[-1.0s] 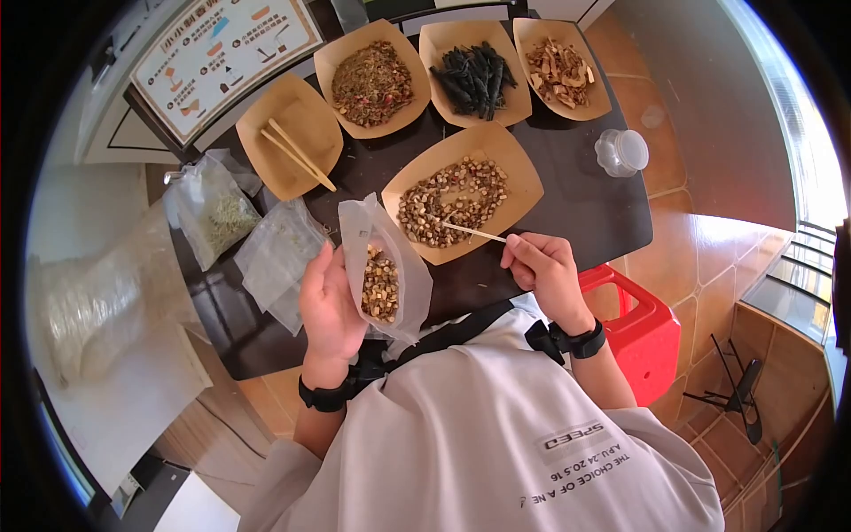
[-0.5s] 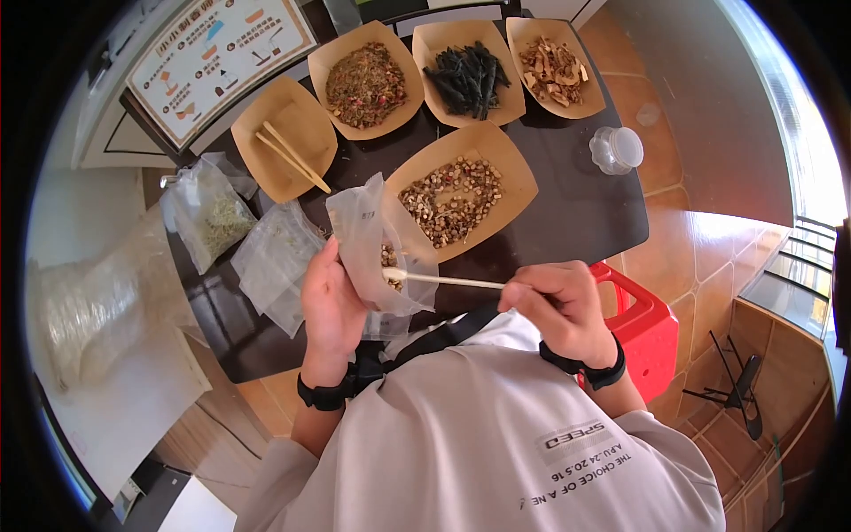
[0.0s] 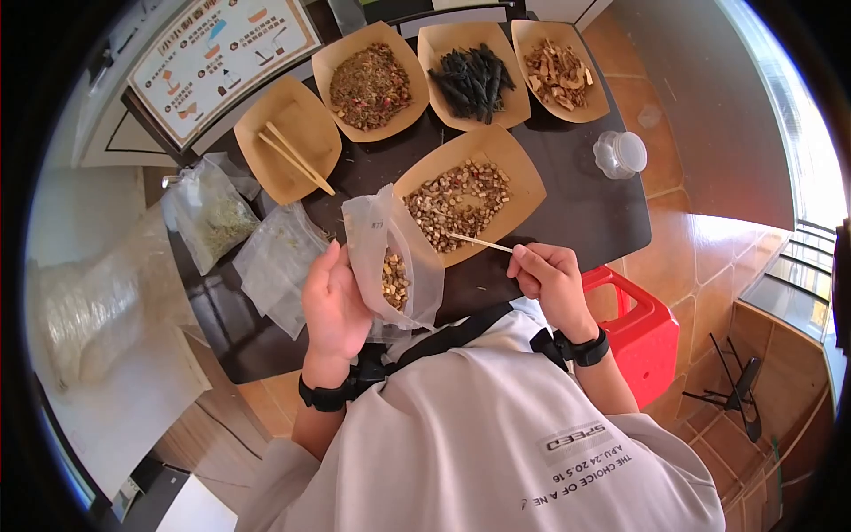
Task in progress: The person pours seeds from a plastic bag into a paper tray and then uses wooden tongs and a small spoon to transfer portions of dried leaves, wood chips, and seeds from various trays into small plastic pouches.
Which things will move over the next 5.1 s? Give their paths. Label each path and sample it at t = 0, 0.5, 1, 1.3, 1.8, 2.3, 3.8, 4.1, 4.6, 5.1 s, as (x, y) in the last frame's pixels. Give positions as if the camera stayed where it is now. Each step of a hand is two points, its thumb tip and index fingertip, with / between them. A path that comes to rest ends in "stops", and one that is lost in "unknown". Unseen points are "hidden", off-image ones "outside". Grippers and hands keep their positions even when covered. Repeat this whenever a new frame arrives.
translucent plastic pouch of seeds: (392, 261) (386, 251) (383, 258) (379, 255) (391, 254) (380, 257) (353, 252) (261, 288) (295, 307) (287, 313)
small long-handled white spoon: (484, 243) (464, 284) (476, 240) (492, 235) (509, 209) (486, 235) (462, 253) (490, 215) (475, 229) (475, 229)
empty clear plastic pouch: (391, 328) (391, 328) (391, 328) (391, 328) (391, 328) (391, 328) (391, 328) (391, 328) (360, 300) (356, 297)
left hand: (328, 242)/(379, 225) (329, 242)/(371, 223) (315, 244)/(374, 227) (321, 248)/(359, 226) (330, 241)/(377, 225) (310, 247)/(364, 228) (292, 248)/(334, 225) (241, 266)/(287, 239) (237, 297)/(269, 275) (242, 309)/(262, 286)
right hand: (519, 247)/(515, 277) (527, 285)/(524, 304) (514, 243)/(508, 274) (538, 242)/(530, 277) (540, 230)/(541, 248) (530, 238)/(525, 272) (522, 263)/(518, 286) (528, 238)/(540, 239) (390, 298)/(385, 293) (374, 293)/(368, 290)

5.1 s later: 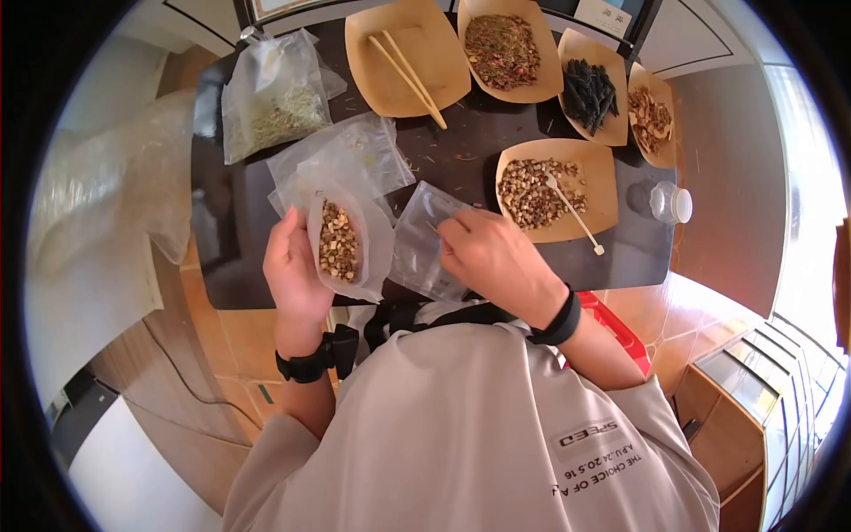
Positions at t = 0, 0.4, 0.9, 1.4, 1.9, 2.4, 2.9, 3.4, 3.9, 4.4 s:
translucent plastic pouch of seeds: (343, 235) (342, 234) (349, 238) (371, 243) (375, 238) (373, 253) (384, 244) (368, 242) (346, 246) (348, 244)
empty clear plastic pouch: (433, 242) (442, 244) (438, 245) (461, 253) (461, 253) (461, 253) (461, 253) (461, 253) (452, 241) (449, 243)
left hand: (285, 214)/(323, 194) (289, 213)/(325, 199) (303, 214)/(336, 202) (310, 216)/(353, 201) (324, 218)/(361, 203) (310, 221)/(350, 209) (314, 223)/(357, 205) (329, 222)/(366, 212) (351, 225)/(354, 216) (358, 228)/(350, 214)
right hand: (452, 244)/(451, 239) (473, 212)/(470, 191) (462, 241)/(455, 231) (456, 239)/(455, 234) (513, 220)/(508, 209) (494, 210)/(495, 205) (471, 210)/(467, 204) (466, 246)/(466, 232) (468, 249)/(468, 243) (460, 240)/(465, 239)

